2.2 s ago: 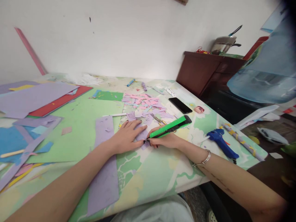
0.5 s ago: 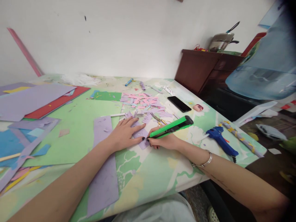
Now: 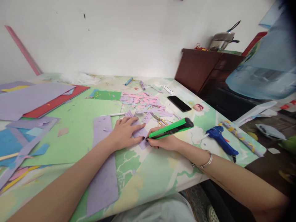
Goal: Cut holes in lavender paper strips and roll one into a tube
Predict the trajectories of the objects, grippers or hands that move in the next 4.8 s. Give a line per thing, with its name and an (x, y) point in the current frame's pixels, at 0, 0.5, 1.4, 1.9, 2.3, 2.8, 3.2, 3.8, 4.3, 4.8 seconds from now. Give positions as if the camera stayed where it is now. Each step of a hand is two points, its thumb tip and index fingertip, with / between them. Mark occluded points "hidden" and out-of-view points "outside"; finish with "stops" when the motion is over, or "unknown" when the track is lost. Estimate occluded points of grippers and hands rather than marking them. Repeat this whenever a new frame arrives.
lavender paper strip with holes: (140, 131) (139, 132) (139, 132) (139, 132) (138, 132) (137, 137) (137, 137) (139, 137) stops
left hand: (143, 137)/(146, 125) (141, 136)/(145, 126) (141, 138)/(143, 125) (141, 138)/(143, 126) (142, 138)/(141, 125) (140, 139)/(147, 137) (140, 139)/(147, 138) (141, 139)/(142, 133) (142, 140)/(137, 139) (145, 141)/(144, 136)

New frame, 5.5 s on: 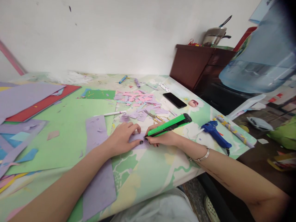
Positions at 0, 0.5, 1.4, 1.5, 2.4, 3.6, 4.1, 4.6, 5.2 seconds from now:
lavender paper strip with holes: (134, 138) (134, 138) (133, 140) (133, 140) (130, 150) (129, 161) (129, 160) (133, 163) (136, 165)
left hand: (141, 140)/(140, 134) (141, 140)/(139, 134) (140, 142)/(143, 137) (140, 142)/(143, 137) (139, 142)/(144, 138) (140, 143)/(144, 141) (140, 143)/(144, 141) (137, 139)/(131, 140) (141, 145)/(141, 137)

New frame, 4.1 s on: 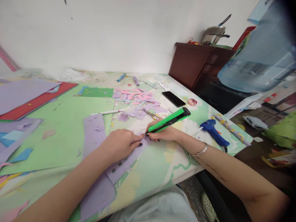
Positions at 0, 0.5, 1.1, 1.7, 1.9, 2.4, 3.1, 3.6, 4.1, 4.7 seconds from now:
lavender paper strip with holes: (128, 159) (132, 162) (135, 163) (136, 163) (145, 162) (145, 163) (145, 163) (153, 161) stops
left hand: (140, 141)/(143, 139) (136, 137)/(130, 138) (140, 144)/(140, 135) (140, 137)/(140, 134) (138, 135)/(138, 137) (140, 140)/(139, 140) (140, 139)/(139, 138) (141, 143)/(141, 139) (142, 151)/(143, 139) (143, 154)/(142, 140)

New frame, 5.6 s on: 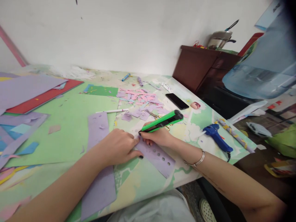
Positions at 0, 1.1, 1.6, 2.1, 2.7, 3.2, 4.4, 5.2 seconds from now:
green and black utility knife: (162, 122) (166, 125) (166, 126) (167, 126) (162, 118) (165, 122) (165, 120) (163, 126)
lavender paper strip with holes: (155, 154) (155, 155) (155, 156) (155, 157) (156, 147) (146, 142) (144, 141) (143, 147)
left hand: (141, 153)/(134, 146) (141, 151)/(133, 147) (141, 151)/(132, 146) (140, 150)/(132, 147) (133, 142)/(136, 140) (134, 142)/(137, 144) (137, 143)/(141, 135) (134, 144)/(134, 144)

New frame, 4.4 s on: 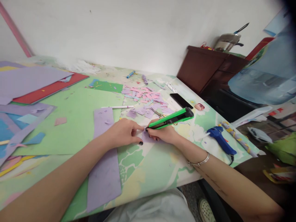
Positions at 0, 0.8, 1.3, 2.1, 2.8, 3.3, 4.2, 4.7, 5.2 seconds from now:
green and black utility knife: (171, 119) (169, 125) (169, 127) (171, 126) (172, 127) (183, 132) (190, 147) (198, 142) (220, 152)
lavender paper strip with holes: (149, 139) (148, 144) (147, 145) (147, 145) (149, 146) (155, 152) (160, 139) (159, 146) (164, 143)
left hand: (142, 140)/(145, 132) (139, 141)/(139, 141) (139, 140)/(135, 142) (139, 141)/(137, 141) (136, 135)/(140, 136) (143, 150)/(150, 151) (147, 153)/(149, 154) (150, 143)/(148, 145) (160, 156)/(154, 145)
right hand: (148, 131)/(151, 135) (145, 136)/(146, 138) (145, 135)/(144, 136) (144, 135)/(144, 135) (146, 139)/(144, 139) (156, 150)/(153, 148) (156, 148)/(157, 152) (162, 143)/(161, 141) (181, 136)/(182, 135)

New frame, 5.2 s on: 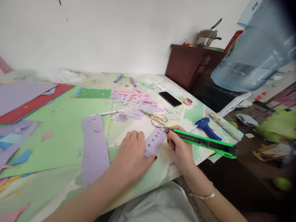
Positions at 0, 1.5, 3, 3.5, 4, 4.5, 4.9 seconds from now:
green and black utility knife: (201, 142) (186, 130) (196, 123) (192, 117) (190, 116) stops
lavender paper strip with holes: (154, 141) (140, 111) (149, 126) (148, 108) (145, 113) stops
left hand: (152, 154)/(145, 144) (117, 117)/(122, 116) (111, 113)/(119, 106) (127, 121)/(128, 123) (129, 128)/(132, 127) (124, 128)/(128, 127) (125, 129)/(129, 127)
right hand: (168, 132)/(168, 131) (142, 140)/(141, 134) (163, 135)/(157, 131) (169, 109)/(165, 109) (166, 107)/(165, 109) (163, 110)/(163, 111) (163, 111)/(162, 111)

